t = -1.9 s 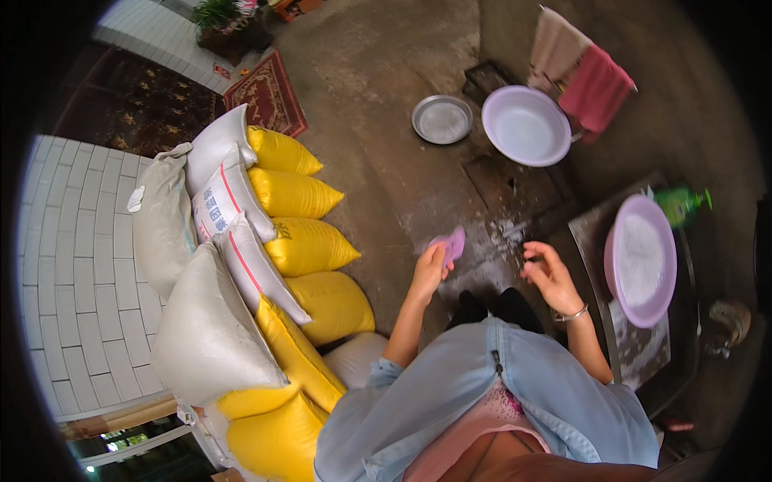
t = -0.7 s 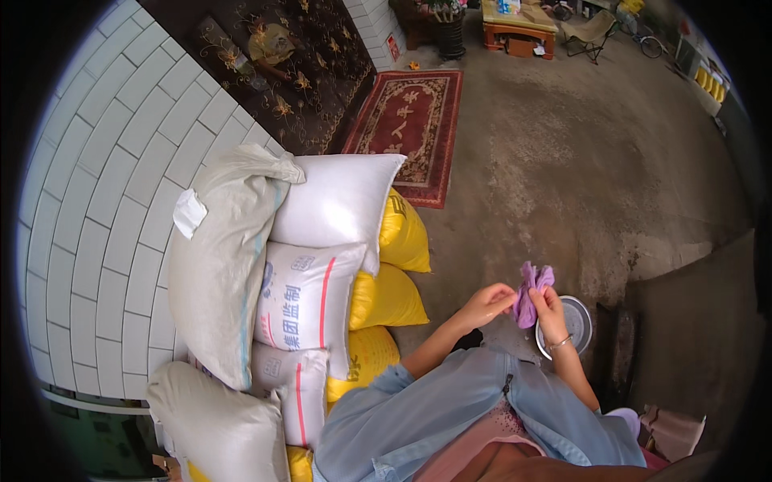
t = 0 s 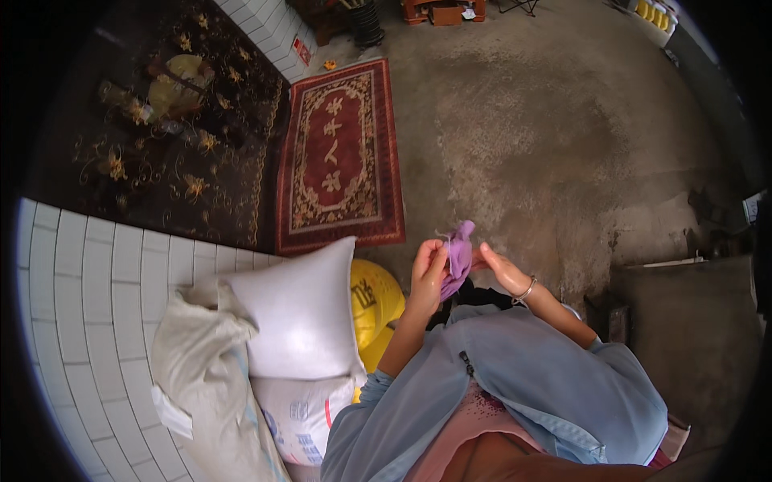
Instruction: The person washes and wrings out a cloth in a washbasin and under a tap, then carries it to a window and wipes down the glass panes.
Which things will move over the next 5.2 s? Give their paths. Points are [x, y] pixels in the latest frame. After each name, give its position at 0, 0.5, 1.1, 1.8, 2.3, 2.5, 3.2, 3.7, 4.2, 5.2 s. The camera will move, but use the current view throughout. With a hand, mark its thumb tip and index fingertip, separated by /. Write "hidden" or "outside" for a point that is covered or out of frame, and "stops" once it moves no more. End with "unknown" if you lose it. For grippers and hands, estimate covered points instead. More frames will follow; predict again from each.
purple cloth: [456, 259] [386, 181] [294, 118] [224, 118] [205, 114] [194, 110] [176, 129] [191, 125] [147, 171] [108, 234]
dark butterfly-embroidered mesh curtain: [175, 127] [175, 127] [175, 127] [175, 127] [154, 138] [157, 146] [158, 175] hidden hidden hidden
left hand: [439, 249]/[442, 244] [365, 179]/[357, 174] [285, 127]/[281, 126] [209, 120]/[208, 119] [192, 97]/[191, 90] [184, 104]/[180, 99] [126, 170]/[124, 173] [114, 144]/[114, 142] [101, 177]/[101, 178] [107, 239]/[108, 236]
right hand: [475, 248]/[459, 256] [383, 170]/[378, 162] [293, 112]/[289, 108] [232, 115]/[234, 114] [201, 109]/[201, 113] [192, 107]/[195, 109] [173, 127]/[176, 130] [186, 124]/[189, 126] [146, 166]/[147, 165] [109, 227]/[108, 230]

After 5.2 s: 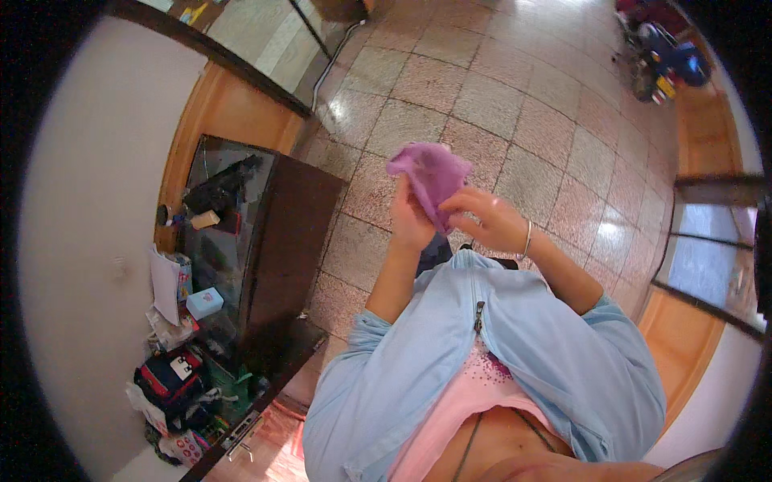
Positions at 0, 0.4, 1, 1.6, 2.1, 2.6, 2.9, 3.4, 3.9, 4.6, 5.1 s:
purple cloth: [431, 178] [405, 42] outside outside outside outside [214, 4] [175, 50] [153, 106] [124, 163] [108, 209]
brown striped mesh curtain: [271, 42] [271, 42] [271, 42] [231, 17] [218, 48] [237, 42] hidden hidden hidden hidden hidden
left hand: [405, 167]/[434, 156] [414, 58]/[413, 43] outside outside [176, 17]/[166, 20] [186, 43]/[183, 49] [178, 57]/[180, 61] [177, 88]/[180, 90] [192, 114]/[197, 114] [142, 196]/[146, 197] [141, 225]/[145, 224]
right hand: [456, 221]/[447, 202] [411, 54]/[402, 40] outside outside outside outside outside/[213, 2] [175, 46]/[173, 52] [154, 101]/[152, 109] [123, 165]/[124, 170] [109, 214]/[110, 215]

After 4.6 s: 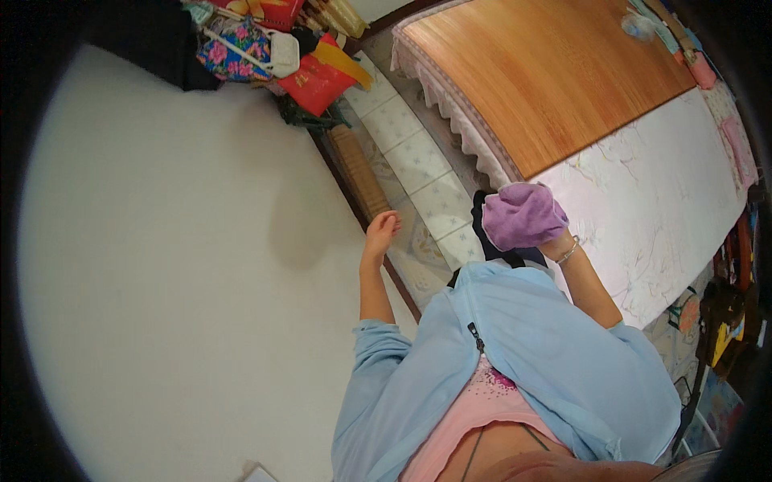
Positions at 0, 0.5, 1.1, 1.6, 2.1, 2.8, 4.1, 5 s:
purple cloth: [522, 216] [459, 63] outside outside outside outside outside hidden
left hand: [394, 213]/[399, 210] [371, 152]/[376, 154] outside outside outside unknown
right hand: [523, 211]/[519, 191] [437, 64]/[439, 61] outside outside outside outside outside unknown

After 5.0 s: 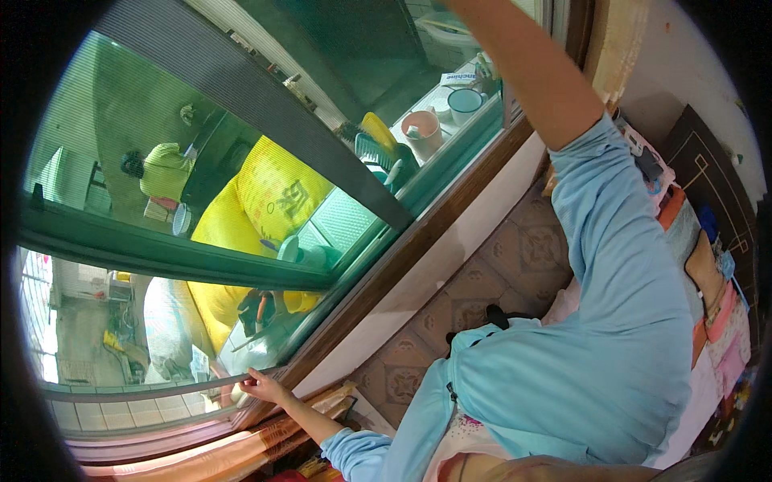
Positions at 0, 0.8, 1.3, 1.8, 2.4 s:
purple cloth: hidden [404, 17] [364, 225] [248, 209] [59, 197]
green-tinted sliding window pane: [265, 181] [240, 188] [224, 190] [211, 185] [188, 204]

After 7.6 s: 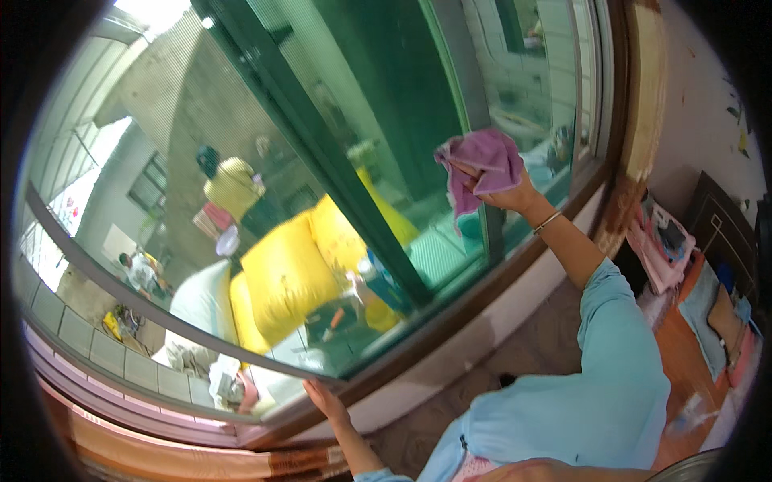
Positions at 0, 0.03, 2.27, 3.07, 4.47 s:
purple cloth: [479, 165] [472, 140] outside hidden [522, 89]
green-tinted sliding window pane: [326, 175] [326, 172] [287, 157] [339, 181] [332, 192]
left hand: [314, 386]/[316, 379] [316, 385]/[319, 379] [315, 392]/[306, 391] [304, 396]/[295, 396] [302, 393]/[295, 393]
right hand: [464, 174]/[456, 142] [454, 155]/[444, 122] unknown

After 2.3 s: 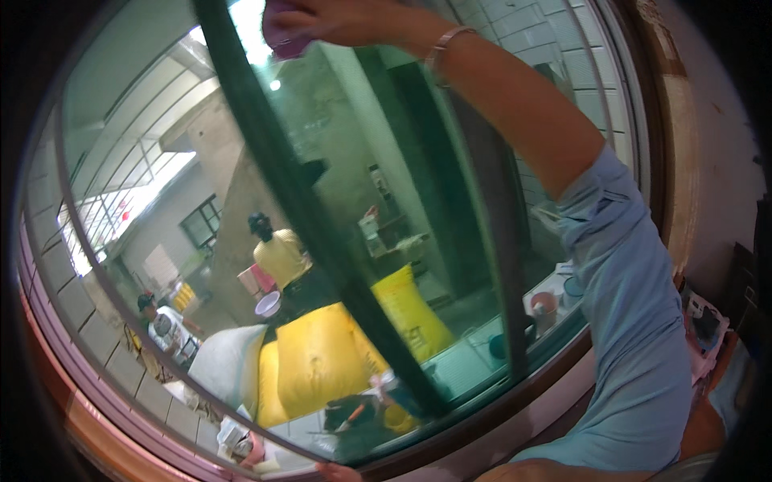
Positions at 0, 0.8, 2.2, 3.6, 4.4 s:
purple cloth: [287, 27] hidden [559, 201] [602, 314] [591, 154]
green-tinted sliding window pane: [338, 235] [386, 266] [377, 276] [385, 277] [371, 274]
right hand: [316, 2]/outside [586, 92]/[582, 56] [552, 218]/[543, 201] [604, 305]/[606, 284] [561, 134]/[563, 122]

